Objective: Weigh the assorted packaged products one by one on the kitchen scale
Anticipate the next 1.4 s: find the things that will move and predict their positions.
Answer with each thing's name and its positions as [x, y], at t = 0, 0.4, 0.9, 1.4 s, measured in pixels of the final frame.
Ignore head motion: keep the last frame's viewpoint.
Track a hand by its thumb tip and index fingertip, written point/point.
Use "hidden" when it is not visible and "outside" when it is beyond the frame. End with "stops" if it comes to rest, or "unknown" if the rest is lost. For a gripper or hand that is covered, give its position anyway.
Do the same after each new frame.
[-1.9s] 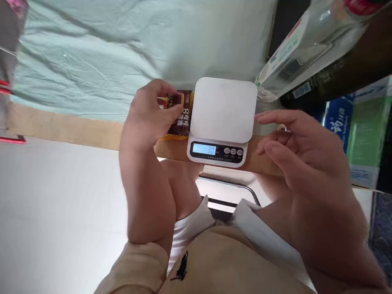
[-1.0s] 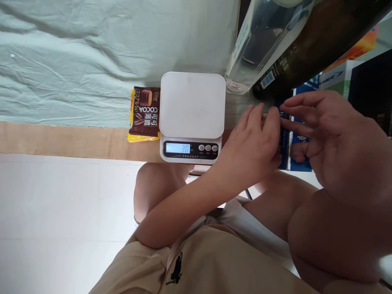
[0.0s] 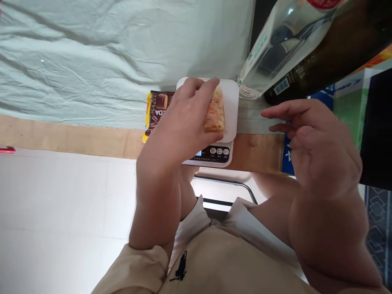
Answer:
clear-wrapped yellow pastry: [213, 109] [205, 111] [205, 111] [217, 109]
left hand: [210, 130]/[218, 83] [211, 88]/[200, 72] [174, 74]/[183, 94] [216, 121]/[224, 81]

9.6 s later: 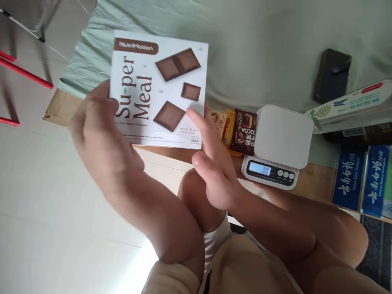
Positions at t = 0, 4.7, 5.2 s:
white Super Meal box: [158, 92] [226, 100] [226, 100]
yellow cream puff box: hidden [288, 123] [312, 103]

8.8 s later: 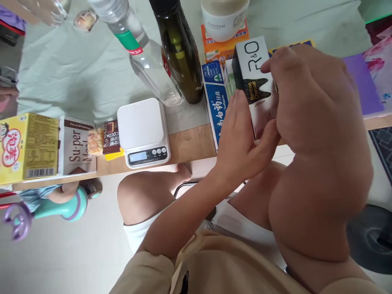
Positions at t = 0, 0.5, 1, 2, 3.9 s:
silver and black R&O toothpaste box: [255, 86] [150, 76] [120, 121] [120, 127] [65, 124]

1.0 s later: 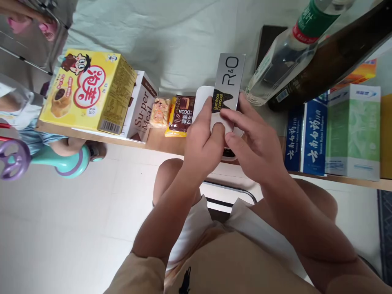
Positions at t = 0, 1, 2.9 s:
silver and black R&O toothpaste box: [226, 98] [222, 104] [149, 76]
left hand: [218, 121]/[222, 100] [196, 97]/[202, 100] [177, 93]/[181, 85]
right hand: [222, 134]/[215, 113] [235, 118]/[228, 99] [170, 83]/[165, 80]

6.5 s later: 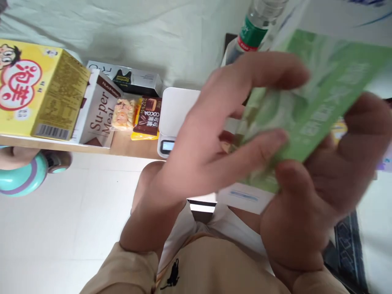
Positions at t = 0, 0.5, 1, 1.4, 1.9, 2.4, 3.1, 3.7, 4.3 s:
green and white toothpaste box: [306, 102] [182, 91] [182, 98] [182, 98] [182, 98] [175, 101] [90, 47] [92, 62] [92, 61]

